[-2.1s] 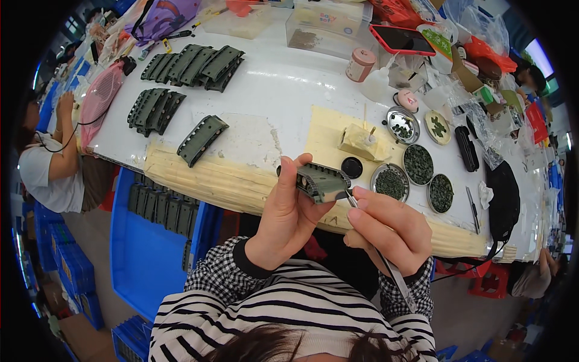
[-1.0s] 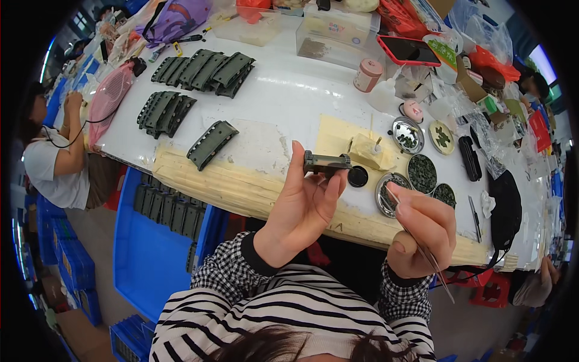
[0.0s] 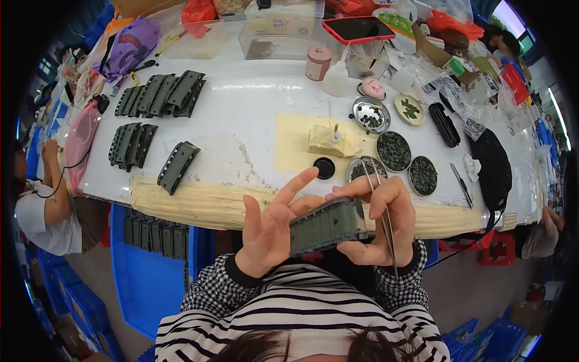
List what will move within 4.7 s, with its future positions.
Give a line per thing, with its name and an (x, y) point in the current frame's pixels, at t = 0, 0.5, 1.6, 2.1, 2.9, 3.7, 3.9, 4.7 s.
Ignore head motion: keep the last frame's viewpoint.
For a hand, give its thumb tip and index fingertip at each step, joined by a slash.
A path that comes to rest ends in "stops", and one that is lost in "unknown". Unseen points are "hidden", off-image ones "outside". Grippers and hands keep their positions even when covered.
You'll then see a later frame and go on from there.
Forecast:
green model tank hull: (327, 226) (314, 220) (306, 204) (311, 211) (315, 212) (316, 223) (317, 223) (319, 218)
metal tweezers: (385, 222) hidden hidden (382, 235) (377, 223) (374, 231) (380, 226) (361, 240)
left hand: (276, 207)/(315, 174) (314, 224)/(323, 194) (308, 213)/(306, 181) (312, 223)/(313, 192) (316, 225)/(311, 197) (319, 230)/(319, 197) (319, 232)/(322, 199) (323, 230)/(320, 197)
right hand: (332, 247)/(369, 210) (413, 150)/(411, 144) (403, 163)/(401, 153) (346, 198)/(341, 184) (341, 198)/(342, 185) (345, 202)/(340, 189) (344, 201)/(342, 190) (349, 209)/(341, 188)

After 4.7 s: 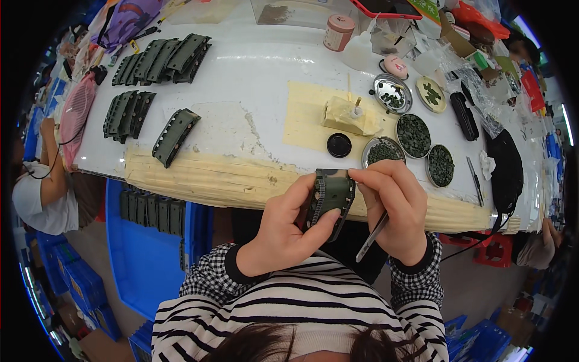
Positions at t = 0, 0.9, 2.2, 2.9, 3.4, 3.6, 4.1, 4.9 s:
green model tank hull: (331, 201) (324, 196) (328, 199) (321, 182) (332, 194) (328, 204) (331, 204) (322, 185)
metal tweezers: (376, 230) (459, 182) hidden (384, 228) (380, 239) (371, 237) (363, 243) (412, 223)
left hand: (335, 215)/(334, 178) (327, 208)/(332, 177) (328, 203)/(315, 146) (329, 194)/(336, 199) (333, 204)/(312, 139) (332, 209)/(334, 156) (331, 208)/(336, 155) (320, 197)/(323, 172)
right hand: (364, 194)/(359, 170) (453, 170)/(454, 164) (441, 171)/(444, 162) (342, 206)/(346, 193) (353, 196)/(362, 184) (349, 193)/(356, 179) (350, 196)/(354, 180) (378, 182)/(388, 165)

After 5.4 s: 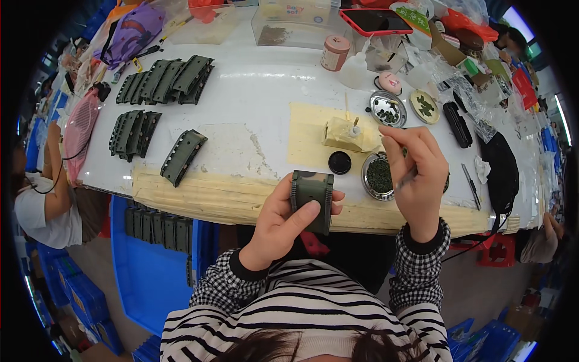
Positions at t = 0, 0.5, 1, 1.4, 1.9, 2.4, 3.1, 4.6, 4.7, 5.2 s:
green model tank hull: (311, 199) (308, 205) (313, 212) (314, 212) (313, 198) (306, 196) (308, 199) (309, 189) (314, 197) (316, 202)
metal tweezers: (407, 176) (388, 149) (406, 184) (408, 170) (408, 155) (422, 198) (400, 193) (405, 225) (397, 219) (392, 215)
thin glue applicator stick: (356, 123) (360, 123) (350, 161) (360, 143) (370, 126) (364, 158) (352, 168) (358, 123) stops
left hand: (311, 201)/(321, 180) (293, 179)/(324, 171) (300, 184)/(334, 175) (302, 185)/(335, 175) (290, 174)/(324, 159) (320, 207)/(296, 149) (327, 211)/(300, 152) (312, 197)/(313, 176) (318, 203)/(321, 183) (322, 210)/(325, 193)
right hand: (386, 146)/(386, 130) (370, 124)/(375, 116) (362, 156)/(355, 151) unknown

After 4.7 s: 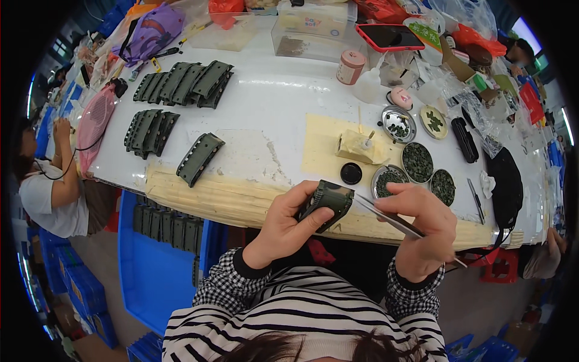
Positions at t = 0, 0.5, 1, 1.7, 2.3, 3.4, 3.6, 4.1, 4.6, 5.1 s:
green model tank hull: (327, 205) (328, 209) (295, 167) (274, 155) stops
green model tank hull: (200, 158) (200, 158) (200, 158) (199, 157) (331, 215) (331, 209) (331, 209) (342, 209) (346, 218) (347, 224)
metal tweezers: (404, 226) (399, 224) (425, 201) (452, 212) (380, 237) (422, 174) (423, 174) (420, 213) (410, 224) (402, 230)
left hand: (330, 211)/(334, 192) (334, 217)/(337, 201) (301, 163)/(303, 149) (207, 167)/(185, 139) (309, 224)/(324, 171) (319, 198)/(333, 203) (319, 199)/(332, 206) (341, 204)/(349, 209) (336, 195)/(343, 215) (336, 194)/(338, 217)
right hand: (392, 231)/(382, 195) (351, 219)/(354, 198) (395, 200)/(394, 179) (442, 204)/(435, 196) (328, 250)/(366, 237) (408, 168)/(405, 167) (410, 168)/(407, 167) (391, 199)/(386, 197) (373, 226)/(371, 210) (361, 239)/(361, 214)

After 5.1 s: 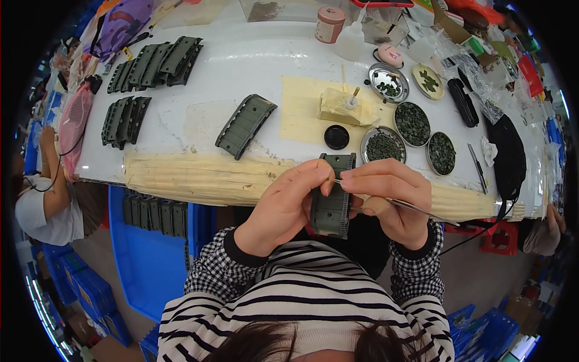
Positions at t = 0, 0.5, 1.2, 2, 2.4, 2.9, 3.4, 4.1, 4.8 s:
green model tank hull: (333, 195) (333, 196) (305, 171) (273, 147) (274, 160) (266, 157) (284, 158) (286, 161) (288, 164)
metal tweezers: (398, 202) (397, 201) (410, 154) (367, 176) (395, 147) (384, 145) (392, 198) (389, 193) (385, 207)
left hand: (319, 162)/(324, 188) (318, 161)/(322, 188) (305, 167)/(300, 123) (260, 142)/(274, 115) (264, 154)/(270, 129) (260, 148)/(262, 120) (280, 149)/(272, 121) (286, 152)/(279, 127) (287, 157)/(281, 128)
right hand: (350, 213)/(349, 184) (351, 211)/(349, 183) (384, 142)/(372, 140) (337, 157)/(346, 143) (364, 142)/(359, 137) (357, 142)/(353, 136) (355, 188)/(344, 175) (348, 185)/(340, 169) (341, 193)/(338, 178)

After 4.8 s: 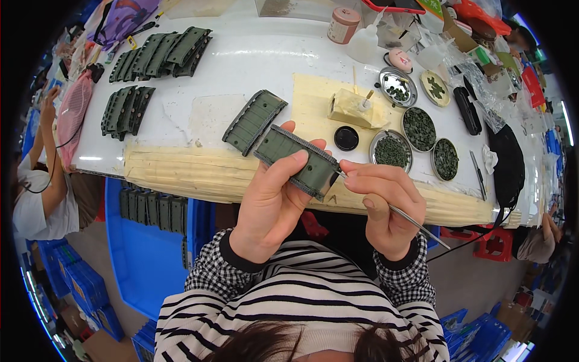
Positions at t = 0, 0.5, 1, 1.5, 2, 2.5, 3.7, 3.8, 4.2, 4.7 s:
green model tank hull: (298, 163) (304, 165) (305, 166) (307, 168) (306, 168) (307, 170) (301, 150) (303, 150) (304, 160) (310, 162)
metal tweezers: (395, 210) (394, 229) (395, 233) (396, 232) (397, 227) (392, 228) (411, 223) (410, 225) (433, 165) (432, 159)
right hand: (353, 195)/(351, 179) (353, 211)/(356, 190) (351, 218)/(357, 195) (362, 210)/(361, 190) (371, 206)/(362, 189) (358, 214)/(361, 192) (404, 238)/(380, 191) (399, 235)/(377, 190) (413, 152)/(405, 149) (409, 145)/(404, 143)

